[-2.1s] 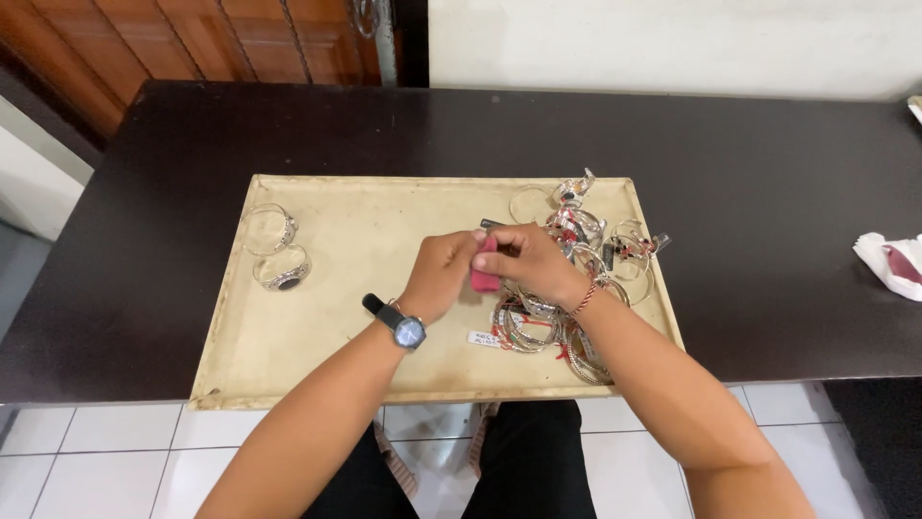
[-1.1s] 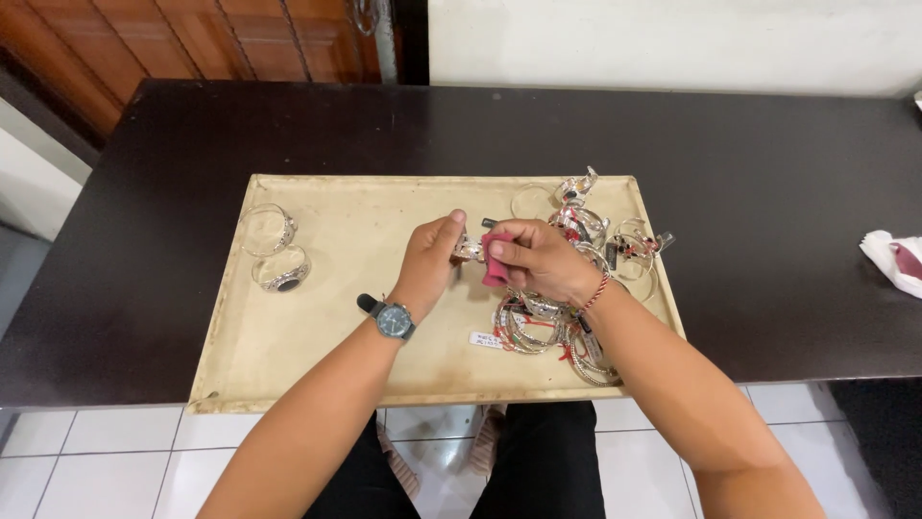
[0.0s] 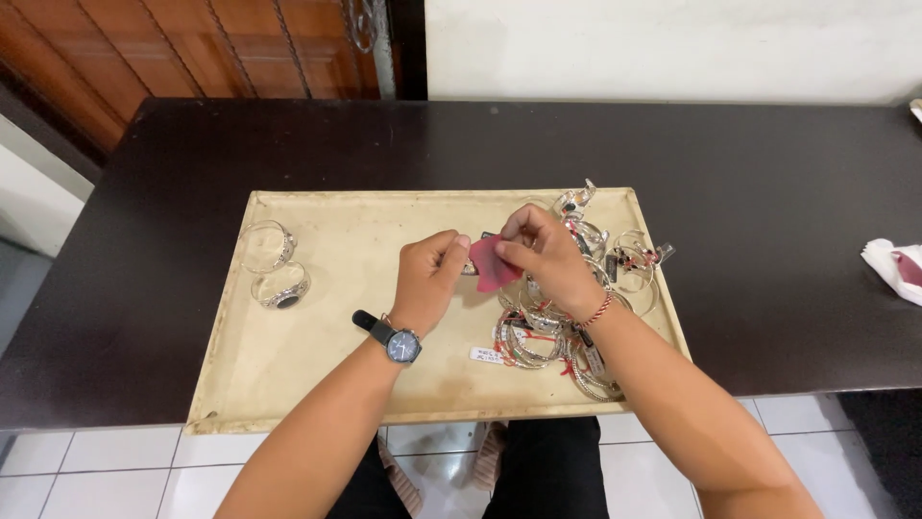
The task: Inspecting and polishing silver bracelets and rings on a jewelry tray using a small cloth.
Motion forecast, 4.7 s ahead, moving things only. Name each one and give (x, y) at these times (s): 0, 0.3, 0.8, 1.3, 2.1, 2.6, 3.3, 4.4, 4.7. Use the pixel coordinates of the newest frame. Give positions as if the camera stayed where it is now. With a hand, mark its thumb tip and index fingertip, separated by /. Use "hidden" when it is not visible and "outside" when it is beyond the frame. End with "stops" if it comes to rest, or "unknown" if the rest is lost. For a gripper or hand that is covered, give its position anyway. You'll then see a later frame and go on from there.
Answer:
left hand: (461, 238)/(452, 274) (460, 235)/(453, 271) (462, 235)/(464, 274) (445, 227)/(452, 266) (460, 228)/(459, 271) (467, 237)/(470, 274) (467, 234)/(459, 276) (454, 223)/(452, 267) (454, 224)/(452, 266)
right hand: (498, 248)/(503, 235) (483, 263)/(478, 265) (479, 262)/(490, 279) (478, 262)/(490, 282) (481, 263)/(492, 284) (484, 255)/(495, 282) (481, 266)/(496, 283) stops

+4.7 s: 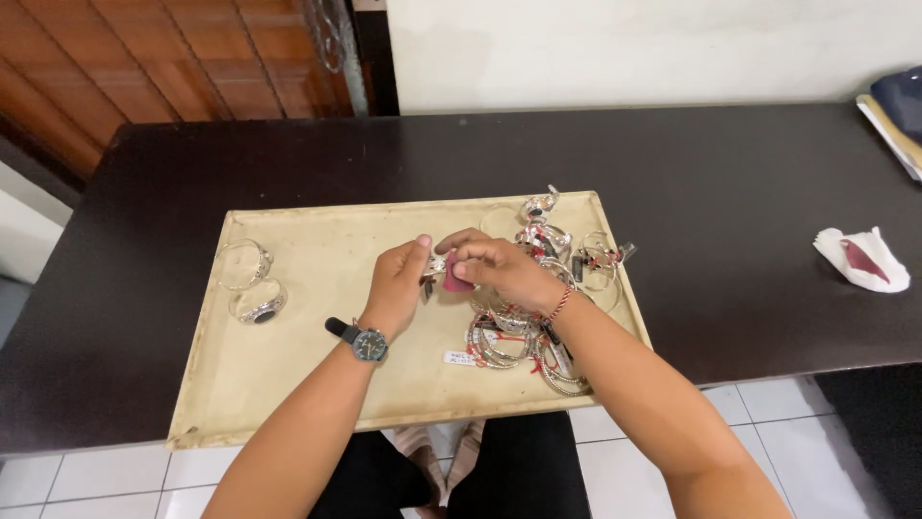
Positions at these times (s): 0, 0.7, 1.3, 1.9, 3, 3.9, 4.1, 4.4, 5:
small pink polishing cloth: (455, 274) (452, 293) (462, 282) (468, 277) (457, 274) (447, 266) (452, 284) stops
ornate silver bracelet with tags: (435, 268) (440, 280) (437, 275) (449, 278) (439, 269) (433, 266) (448, 289) (438, 272) (441, 273)
left hand: (421, 234)/(421, 274) (431, 246)/(433, 290) (416, 240)/(431, 283) (442, 248)/(445, 292) (432, 244)/(425, 290) (413, 237)/(421, 279) (448, 255)/(442, 296) (426, 241)/(426, 286) (434, 245)/(434, 289)

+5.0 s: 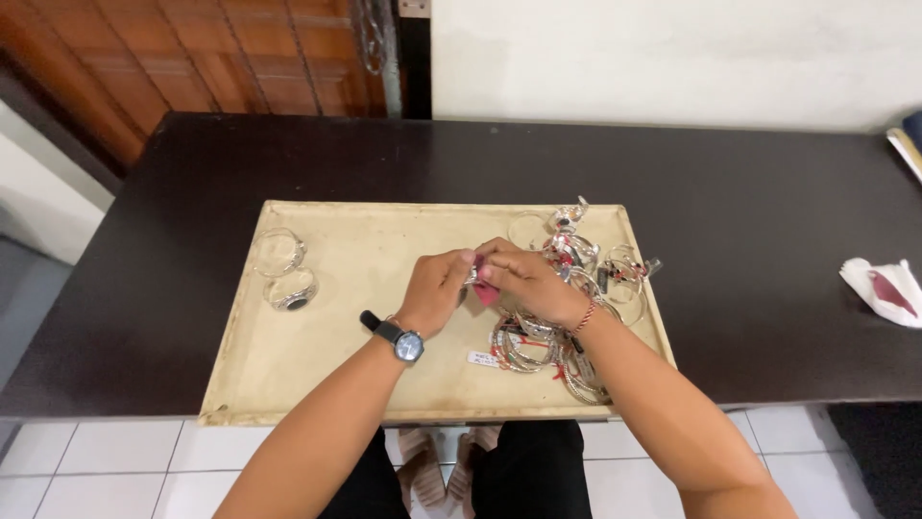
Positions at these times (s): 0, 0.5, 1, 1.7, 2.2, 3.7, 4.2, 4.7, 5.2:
small pink polishing cloth: (486, 284) (480, 293) (478, 276) (482, 296) (499, 246) (500, 243) (480, 265) (500, 237) (487, 247)
ornate silver bracelet with tags: (473, 274) (477, 285) (467, 271) (481, 287) (483, 253) (479, 235) (464, 241) (472, 237) (475, 265)
left hand: (467, 247)/(463, 289) (473, 248)/(477, 288) (452, 240)/(468, 278) (484, 257)/(485, 292) (462, 243)/(475, 274) (445, 240)/(445, 215) (440, 223)/(454, 244) (437, 222)/(451, 235) (460, 251)/(467, 271)
right hand: (479, 274)/(495, 291) (473, 273)/(485, 292) (479, 272)/(485, 292) (473, 273)/(481, 294) (500, 246)/(502, 262) (496, 255)/(499, 243) (484, 267)/(486, 260) (496, 247)/(491, 251) (487, 258)/(488, 266)

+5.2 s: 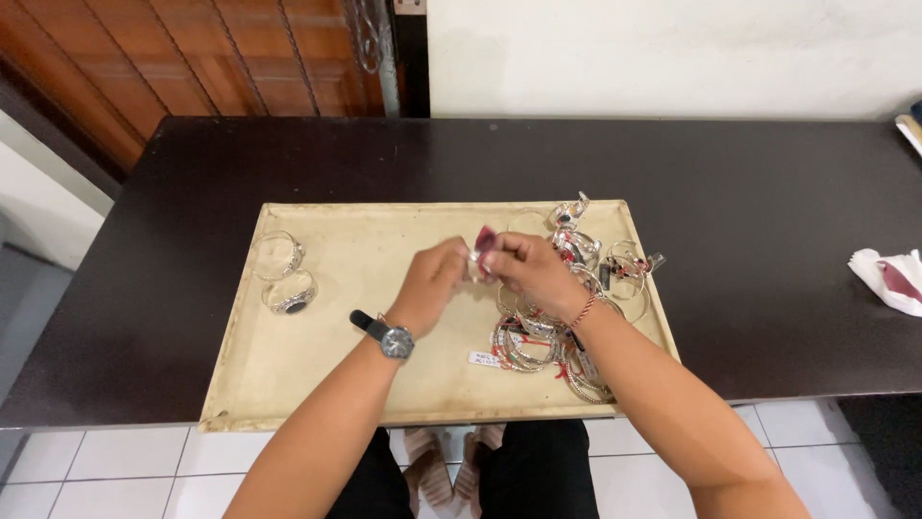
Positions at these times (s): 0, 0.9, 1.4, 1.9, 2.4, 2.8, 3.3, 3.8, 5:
small pink polishing cloth: (486, 245) (477, 256) (472, 262) (477, 261) (475, 255) (471, 271) (476, 274) (479, 270) (475, 247)
ornate silver bracelet with tags: (474, 264) (474, 280) (475, 289) (461, 259) (462, 256) (456, 262) (463, 261) (465, 263) (462, 245)
left hand: (458, 249)/(465, 269) (480, 269)/(477, 297) (460, 242)/(469, 285) (450, 234)/(462, 254) (451, 237)/(457, 254) (441, 228)/(452, 252) (456, 236)/(463, 256) (458, 237)/(463, 265) (465, 206)/(461, 246)
right hand: (485, 256)/(487, 264) (469, 280)/(482, 288) (477, 276)/(476, 286) (473, 274)/(475, 270) (468, 273)/(474, 242) (467, 273)/(471, 281) (469, 278)/(475, 282) (471, 282)/(473, 284) (476, 241)/(478, 256)

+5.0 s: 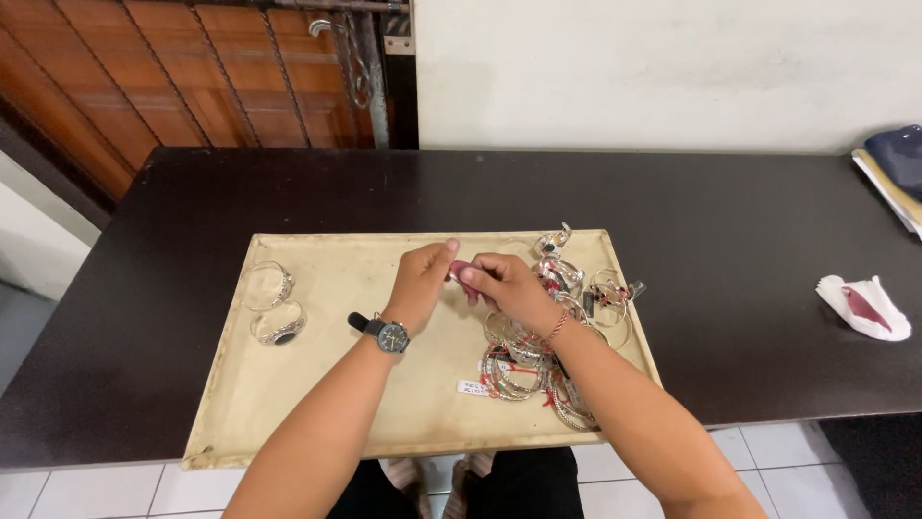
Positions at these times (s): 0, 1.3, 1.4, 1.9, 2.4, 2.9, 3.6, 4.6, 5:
small pink polishing cloth: (464, 277) (481, 283) (476, 284) (481, 282) (478, 285) (482, 290) (479, 281) stops
ornate silver bracelet with tags: (451, 275) (459, 284) (462, 288) (474, 294) (454, 273) (458, 274) (464, 280) (453, 268) (465, 287)
left hand: (454, 238)/(450, 276) (454, 249)/(457, 281) (462, 252)/(467, 283) (470, 262)/(476, 285) (444, 243)/(450, 268) (446, 248)/(453, 268) (463, 253)/(470, 267) (444, 245)/(451, 261) (469, 258)/(477, 270)
right hand: (464, 271)/(466, 285) (469, 287)/(474, 290) (469, 288)/(477, 296) (477, 278)/(486, 291) (470, 289)/(474, 299) (480, 282)/(485, 305) stops

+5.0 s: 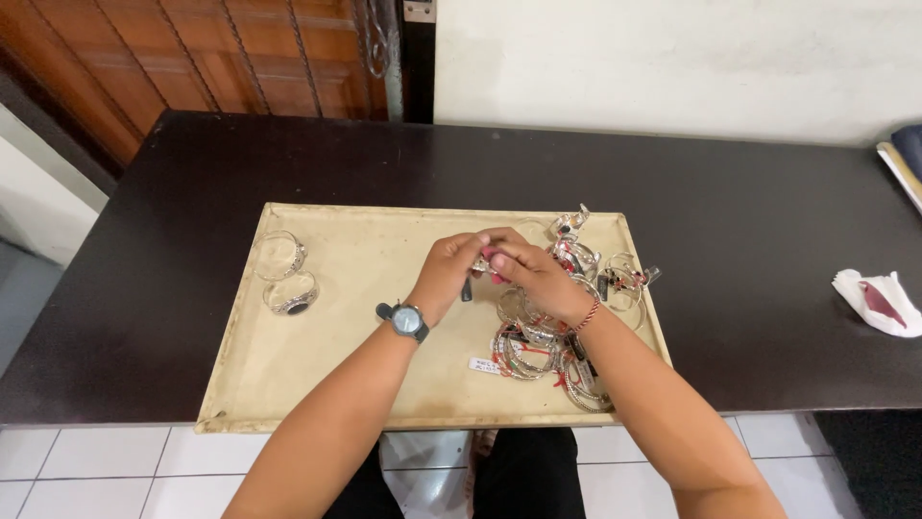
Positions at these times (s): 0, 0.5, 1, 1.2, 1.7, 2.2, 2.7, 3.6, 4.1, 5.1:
small pink polishing cloth: (493, 262) (495, 257) (502, 251) (506, 248) (527, 231) (500, 238) (505, 248) (498, 263) (511, 260) (512, 264)
ornate silver bracelet with tags: (481, 265) (480, 259) (475, 242) (478, 248) (498, 236) (470, 216) (482, 228) (471, 251) (482, 254) (478, 266)
left hand: (486, 236)/(493, 249) (482, 237)/(492, 243) (462, 213)/(459, 249) (467, 221)/(464, 258) (480, 226)/(494, 252) (459, 214)/(471, 211) (465, 220)/(481, 224) (471, 240)/(469, 228) (494, 246)/(476, 241) (461, 219)/(474, 208)
right hand: (493, 258)/(498, 280) (489, 256)/(490, 275) (494, 258)/(495, 264) (498, 254)/(509, 263) (519, 223)/(522, 240) (497, 246)/(494, 229) (501, 249)/(497, 240) (495, 265)/(488, 262) (505, 255)/(497, 253) (504, 264)/(499, 263)

